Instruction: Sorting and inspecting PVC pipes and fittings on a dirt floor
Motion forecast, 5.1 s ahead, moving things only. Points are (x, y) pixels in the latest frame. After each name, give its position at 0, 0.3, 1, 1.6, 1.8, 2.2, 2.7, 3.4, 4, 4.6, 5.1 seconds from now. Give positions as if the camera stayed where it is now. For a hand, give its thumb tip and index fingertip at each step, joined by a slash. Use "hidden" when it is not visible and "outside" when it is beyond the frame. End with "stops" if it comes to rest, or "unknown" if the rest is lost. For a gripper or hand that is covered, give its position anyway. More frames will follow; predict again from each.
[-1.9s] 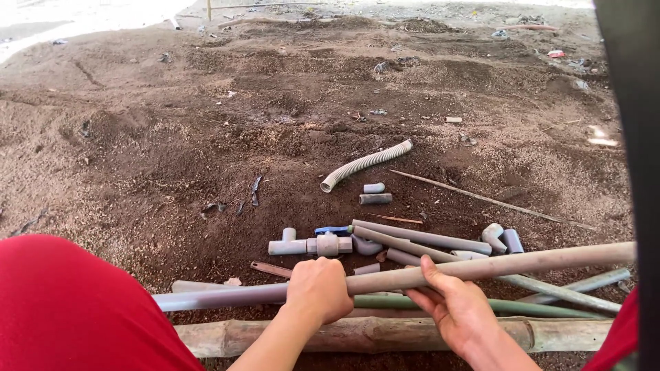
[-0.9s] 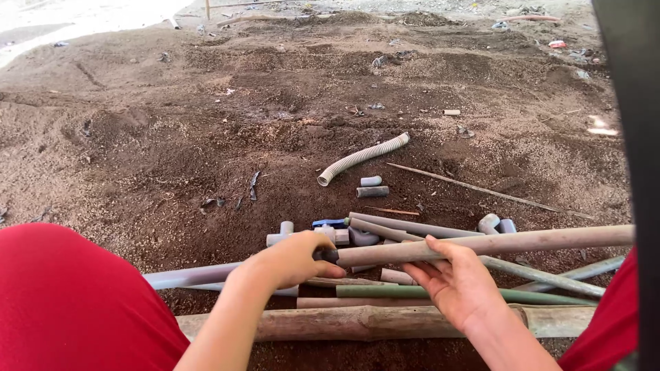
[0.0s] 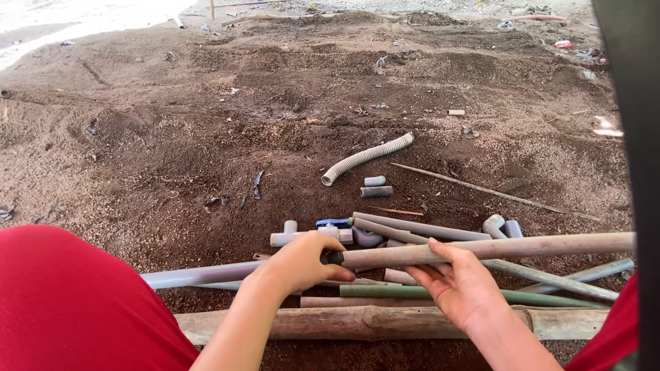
long PVC pipe with black taped joints: (376, 258) (379, 260) (379, 264) (380, 269) (380, 270) (381, 272) (374, 267) (367, 266) (367, 268) (347, 264) (274, 249)
left hand: (350, 277)/(341, 261) (352, 281)/(341, 268) (334, 273)/(338, 264) (331, 278)/(334, 280) (335, 288)/(332, 284) (333, 286)/(333, 285) (348, 257)/(345, 244) (295, 239)/(311, 238) (309, 256)/(305, 248) (235, 259)/(247, 260) (180, 219)/(201, 226)
right hand: (437, 245)/(430, 248) (436, 247)/(429, 251) (430, 250)/(423, 253) (424, 253)/(419, 256) (425, 255)/(421, 257) (427, 255)/(418, 259) (422, 249)/(413, 255) (407, 249)/(398, 252) (406, 252)/(398, 252) (407, 249)/(400, 251) (386, 249)/(378, 248)

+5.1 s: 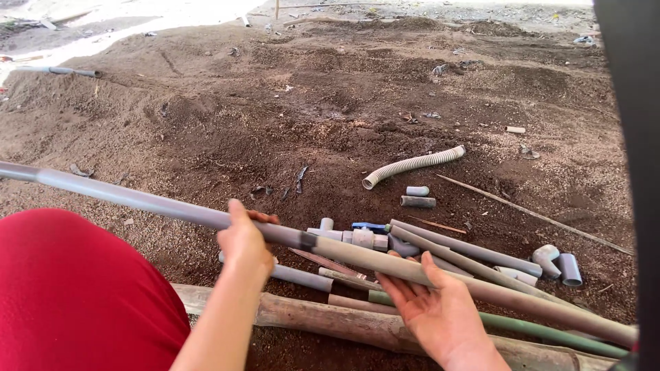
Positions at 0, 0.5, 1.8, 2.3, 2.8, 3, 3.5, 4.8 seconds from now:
long PVC pipe with black taped joints: (315, 244) (349, 265) (383, 244) (385, 250) (366, 263) (365, 267) (358, 276) (313, 266)
left hand: (232, 204)/(250, 213) (300, 246)/(306, 268) (263, 223)/(278, 230) (291, 224)/(313, 241) (319, 237)/(335, 241) (309, 243)/(327, 245) (317, 242)/(336, 251) (252, 241)/(256, 260)
right hand: (428, 262)/(418, 259) (426, 259)/(415, 262) (589, 277)/(570, 293) (542, 272)/(535, 271) (470, 272)/(463, 280) (456, 278)/(448, 283) (435, 285)/(429, 289) (478, 291)/(479, 294)

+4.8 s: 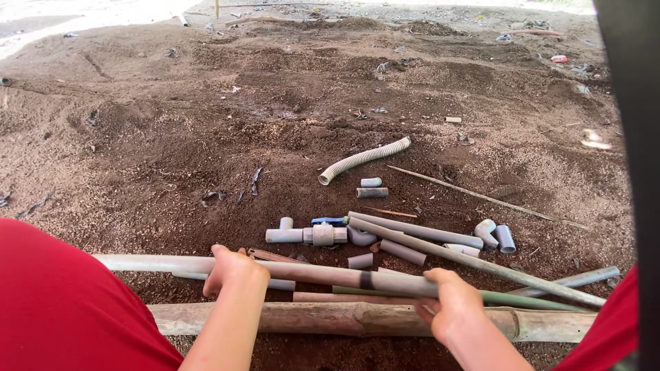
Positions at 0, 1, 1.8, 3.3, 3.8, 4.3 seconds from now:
long PVC pipe with black taped joints: (278, 270) (278, 249) (251, 266) (197, 244) (189, 244) (172, 257)
left hand: (212, 252)/(217, 271) (333, 234)/(344, 247) (266, 242)/(280, 250) (242, 239)/(264, 246) (243, 243)/(261, 247) (263, 271)/(263, 278)
right hand: (436, 275)/(437, 278) (423, 245)/(440, 250) (405, 270)/(412, 265) (398, 300)/(398, 306) (398, 308)/(397, 309) (362, 356)/(376, 352)

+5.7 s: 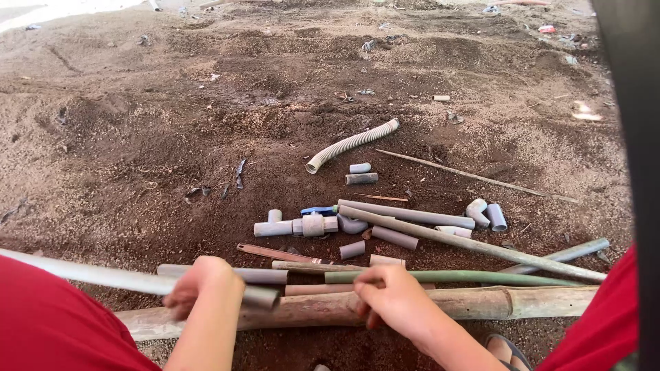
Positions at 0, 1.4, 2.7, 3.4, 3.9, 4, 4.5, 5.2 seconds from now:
long PVC pipe with black taped joints: (124, 278) (154, 280) stops
green pipe: (449, 276) (449, 276) (449, 276) (430, 245) (277, 197) (277, 214) (286, 249) (322, 263)
grey PVC pipe: (237, 275) (212, 266) (370, 260) (345, 249) (171, 171) (146, 180) (136, 201) (195, 171)
left hand: (195, 276)/(200, 269) (267, 247)/(246, 261) (365, 279)/(349, 267) (326, 274)/(318, 279) (198, 174)/(215, 188) (159, 178)/(192, 183) (147, 188)/(180, 172) (208, 173)/(228, 174)
right hand: (361, 285)/(351, 284) (369, 332)/(372, 323) (376, 344)/(380, 336) (392, 253)/(385, 255) (347, 283)/(331, 245) (349, 285)/(340, 267) (350, 318)/(352, 277) (327, 275)/(315, 235)

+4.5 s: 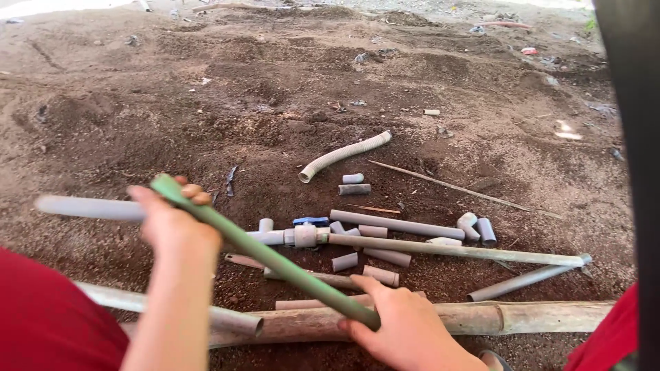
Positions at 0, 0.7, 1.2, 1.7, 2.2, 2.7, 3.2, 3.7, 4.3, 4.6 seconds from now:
green pipe: (273, 260) (312, 284) (335, 283) (341, 284) (443, 329) (386, 290) (418, 305) (482, 310) stops
grey PVC pipe: (108, 210) (174, 178) (186, 164) (150, 172) (269, 184) (160, 239) (221, 259) stops
dusty grey PVC pipe: (528, 278) (528, 278) (528, 278) (528, 278) (528, 278) (528, 278) (528, 278) (528, 278) (547, 266) (538, 257)
left hand: (121, 196)/(159, 179) (190, 179)/(212, 181) (214, 166)/(231, 180) (199, 171)/(215, 182) (314, 204)/(325, 208) (227, 197)/(247, 208) (326, 257)/(321, 268) (330, 257)/(326, 264) (337, 279)/(333, 274) (346, 264)/(345, 261)
right hand: (340, 332)/(341, 288) (316, 289)/(304, 247) (329, 280)/(314, 242) (325, 281)/(313, 248) (347, 261)/(336, 233) (349, 276)/(342, 252) (394, 331)/(401, 324) (461, 273)/(479, 276) (469, 281)/(484, 285) (458, 237)/(466, 249)

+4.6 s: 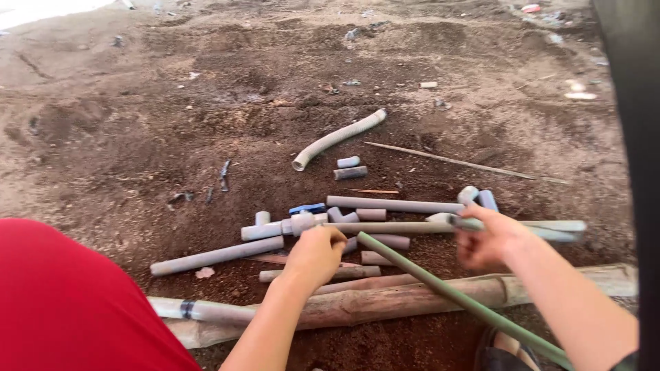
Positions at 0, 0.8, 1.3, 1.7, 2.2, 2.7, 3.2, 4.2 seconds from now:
green pipe: (464, 301) (443, 282) (402, 305) (393, 311) (400, 313) (335, 241) (345, 231) (317, 227)
dusty grey PVC pipe: (526, 231) (225, 227) (197, 215) (196, 203) (156, 191) (159, 168) (244, 167) (302, 223)
left hand: (345, 253)/(345, 250) (261, 211)/(269, 215) (218, 198)/(236, 199) (222, 191)/(238, 193) (217, 194)/(231, 200) (211, 190)/(210, 192) (189, 140)/(270, 154) (251, 194)/(280, 204)
right hand: (460, 218)/(471, 229) (387, 275)/(396, 250) (306, 245)/(308, 220) (299, 247)/(298, 225) (305, 259)/(301, 237) (317, 229)/(314, 215) (338, 232)/(345, 228) (312, 241)/(323, 227)

